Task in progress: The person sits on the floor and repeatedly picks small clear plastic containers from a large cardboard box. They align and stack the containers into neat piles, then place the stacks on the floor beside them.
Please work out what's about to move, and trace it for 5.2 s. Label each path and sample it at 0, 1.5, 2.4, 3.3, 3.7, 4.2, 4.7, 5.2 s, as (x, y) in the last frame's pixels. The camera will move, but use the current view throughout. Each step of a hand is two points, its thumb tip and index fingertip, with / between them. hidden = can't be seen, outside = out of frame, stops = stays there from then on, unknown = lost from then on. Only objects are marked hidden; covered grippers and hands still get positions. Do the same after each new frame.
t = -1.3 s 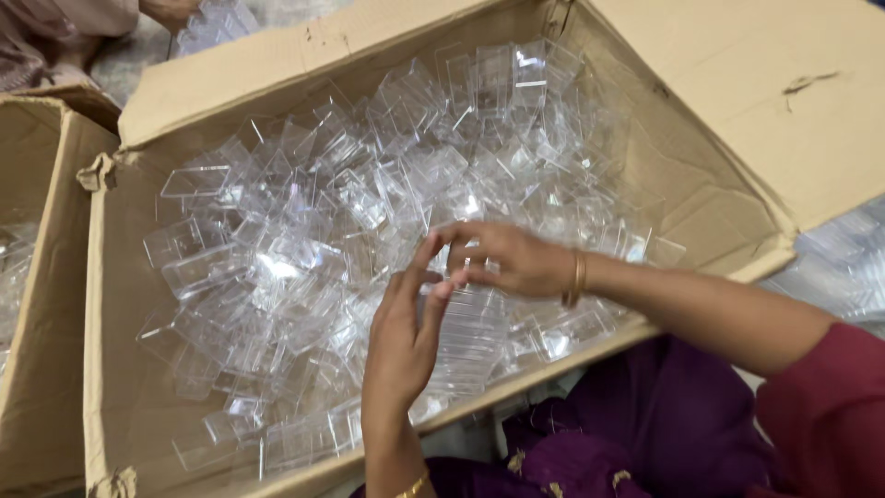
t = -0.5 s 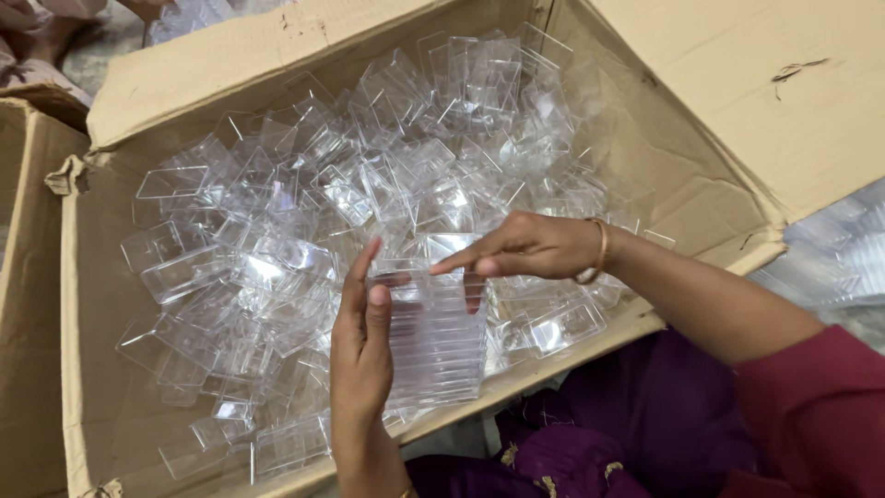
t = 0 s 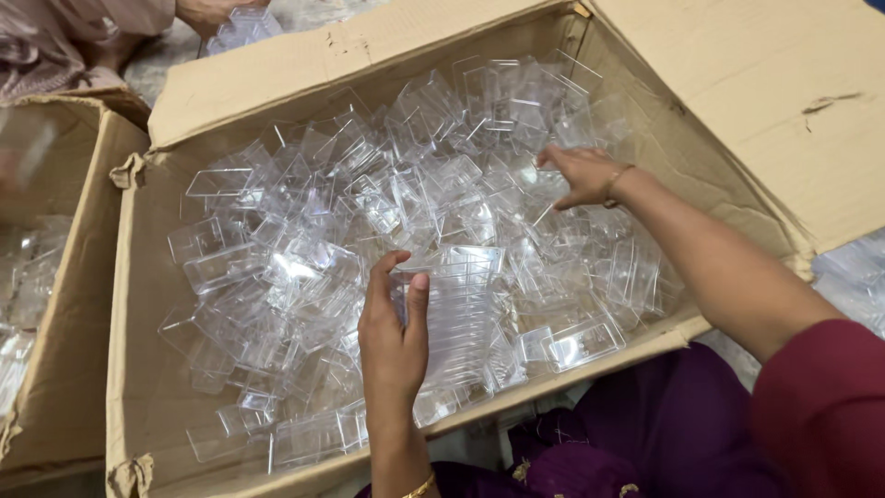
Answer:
stack of clear plastic containers: (449, 325) (452, 306) (451, 311) (565, 348) (570, 442) (639, 377) (662, 456) outside
small clear plastic container: hidden hidden hidden hidden hidden (327, 299) (565, 374) (584, 407)
left hand: (422, 275)/(402, 256) (416, 287)/(398, 250) (416, 277)/(401, 239) (528, 344)/(499, 248) (515, 426)/(503, 361) (310, 301)/(305, 282) (486, 356)/(514, 375) (546, 408)/(556, 388)
right hand: (555, 215)/(540, 166) (507, 227)/(491, 224) (510, 203)/(489, 152) (595, 272)/(578, 229) (625, 464)/(607, 342) (628, 435)/(635, 400) (650, 397)/(601, 325) (643, 433)/(598, 353)

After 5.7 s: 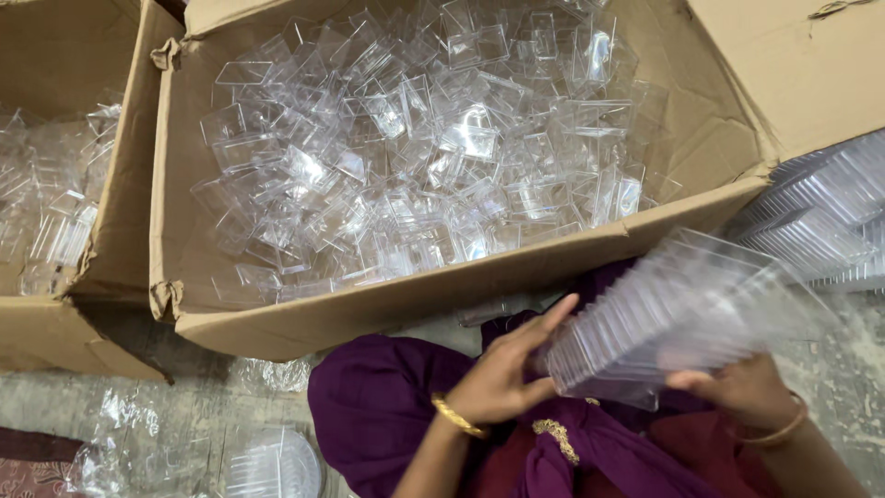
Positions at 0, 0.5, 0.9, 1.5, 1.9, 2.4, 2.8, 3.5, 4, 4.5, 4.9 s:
stack of clear plastic containers: (678, 318) (717, 322) (754, 277) (739, 259) (793, 215) (646, 260) (642, 294) (620, 319) (630, 349) (637, 337) (659, 316)
small clear plastic container: hidden hidden hidden (508, 237) (557, 299) (561, 332) hidden hidden hidden hidden hidden
left hand: (565, 384)/(558, 288) (566, 286)/(581, 228) (486, 220)/(503, 194) (491, 255)/(512, 228) (504, 289)/(526, 256) (519, 276)/(548, 247) (547, 300)/(582, 304) (553, 323)/(553, 294) (595, 344)/(595, 283) (613, 325)/(620, 275) (610, 310)/(621, 266)
right hand: (675, 381)/(674, 350) (667, 370)/(683, 348) (691, 334)/(723, 302) (677, 316)/(707, 282) (736, 302)/(784, 241) (720, 340)/(723, 229) (722, 301)/(755, 247) (697, 333)/(716, 270) (711, 375)/(728, 310) (717, 365)/(734, 291) (741, 339)/(772, 273)

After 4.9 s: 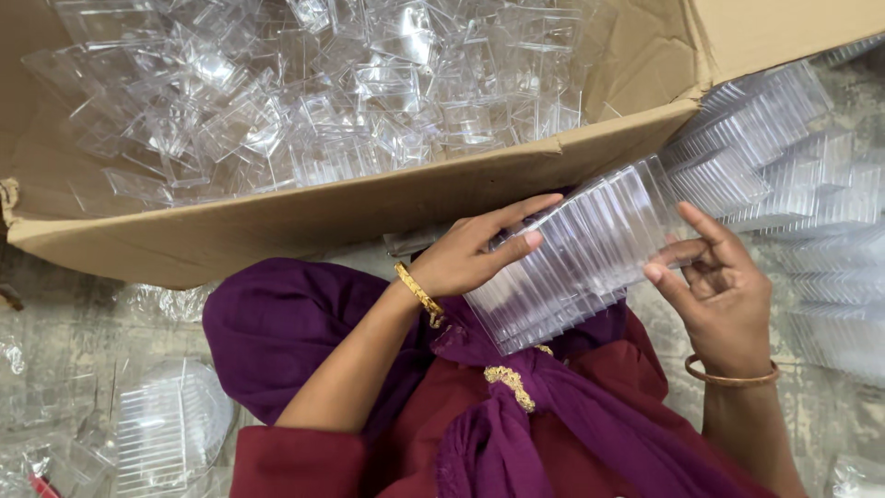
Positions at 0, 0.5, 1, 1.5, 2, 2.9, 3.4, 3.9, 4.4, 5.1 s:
stack of clear plastic containers: (581, 249) (586, 248) (594, 260) (747, 253) hidden hidden hidden hidden hidden hidden
stack of clear plastic containers: hidden hidden hidden (527, 288) (428, 138) (386, 125) (378, 140) (370, 116) (404, 109) (427, 236)
left hand: (534, 241)/(550, 198) (523, 252)/(553, 193) (545, 253)/(561, 181) (488, 239)/(508, 230) (420, 137)/(389, 97) (351, 84)/(355, 83) (359, 91)/(325, 38) (319, 75)/(314, 68) (393, 85)/outside (382, 205)/(386, 199)
right hand: (650, 272)/(685, 209) (654, 272)/(694, 202) (599, 293)/(599, 278) (719, 259)/(778, 278) (519, 63)/(545, 66) (519, 27)/(517, 7) (404, 95)/(386, 90) (455, 51)/outside (419, 37)/(381, 25) (547, 21)/(547, 13)

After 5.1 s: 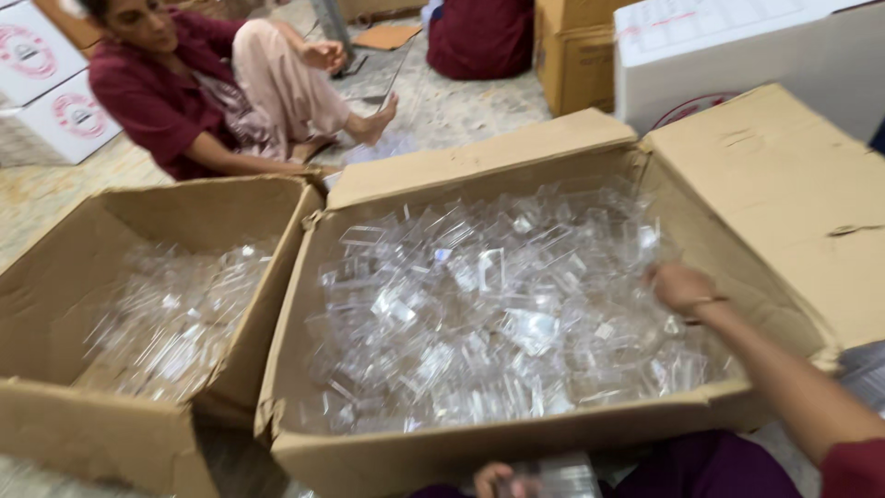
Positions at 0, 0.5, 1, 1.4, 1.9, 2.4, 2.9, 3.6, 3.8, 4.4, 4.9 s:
stack of clear plastic containers: (553, 479) outside outside outside outside (628, 478) outside outside outside outside outside
left hand: (508, 440)/(509, 433) outside/(642, 454) outside (613, 478)/(591, 417) (429, 371)/(435, 328) outside/(523, 424) outside/(466, 460) (564, 488)/(536, 429) outside/(562, 441) outside/(528, 449) outside/(558, 459)
right hand: (644, 286)/(642, 280) (679, 494)/(667, 487) outside outside/(686, 490) outside/(719, 486) outside/(655, 449) (537, 309)/(546, 295) (595, 447)/(570, 396) (626, 482)/(585, 437) (599, 396)/(587, 411) (651, 483)/(650, 481)

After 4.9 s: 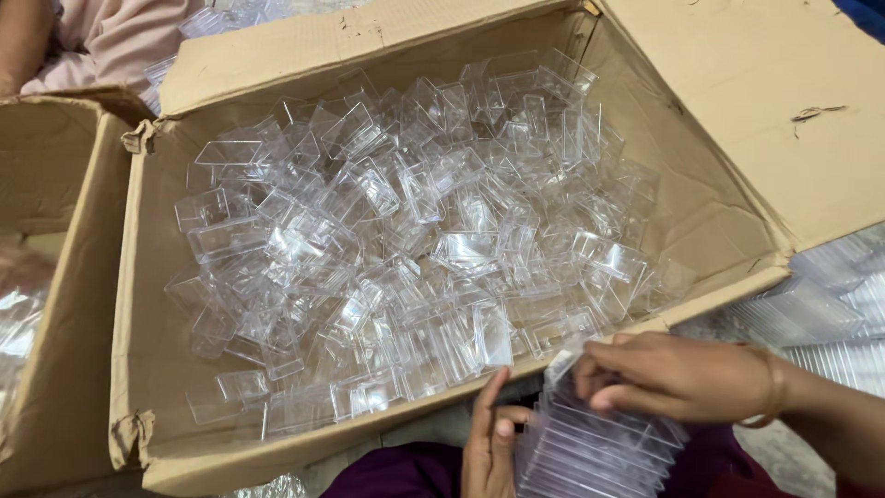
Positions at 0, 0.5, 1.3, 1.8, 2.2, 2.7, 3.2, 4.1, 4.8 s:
stack of clear plastic containers: (595, 443) (579, 436) (559, 281) (558, 277) (606, 263) (576, 314) (553, 322) (609, 359) (516, 348)
left hand: (503, 419)/(500, 374) (527, 449)/(506, 381) (477, 327)/(407, 273) (502, 317)/(426, 266) (584, 336)/(489, 262) (601, 381)/(478, 279) (571, 352)/(451, 293) (601, 440)/(542, 315) (473, 391)/(518, 351)
right hand: (601, 404)/(595, 393) (545, 207)/(558, 216) (669, 331)/(674, 260) (641, 367)/(665, 293) (618, 354)/(676, 304) (605, 375)/(676, 326) (589, 385)/(634, 329) (705, 375)/(665, 357) outside

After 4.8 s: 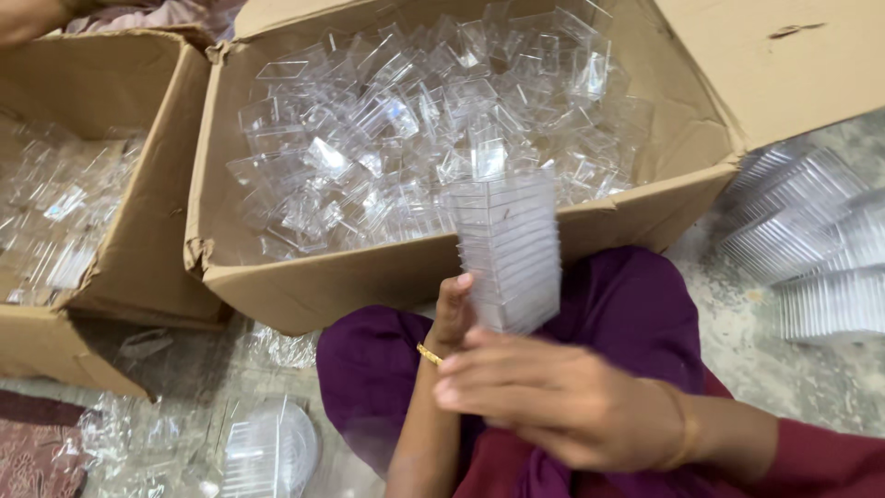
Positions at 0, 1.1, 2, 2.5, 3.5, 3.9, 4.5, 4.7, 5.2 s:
stack of clear plastic containers: (507, 252) (556, 268) (571, 257) (592, 258) (601, 315) (586, 317) (534, 323) (533, 291) (557, 263)
small clear plastic container: hidden hidden hidden hidden (647, 227) (680, 192) (687, 229) (570, 240) (563, 210)
left hand: (464, 278)/(512, 259) (488, 242)/(527, 194) (522, 248)/(488, 193) (556, 244)/(528, 189) (587, 281)/(588, 221) (564, 278)/(571, 231) (530, 283)/(521, 235) (504, 241)/(500, 210) (498, 221)/(491, 182)
right hand: (521, 339)/(483, 321) (604, 337)/(595, 246) (593, 307)/(661, 222) (645, 265)/(675, 199) (661, 218)/(652, 225) (755, 132)/(659, 166) (689, 199)/(681, 192) (647, 232)/(598, 235) (589, 307)/(630, 207)

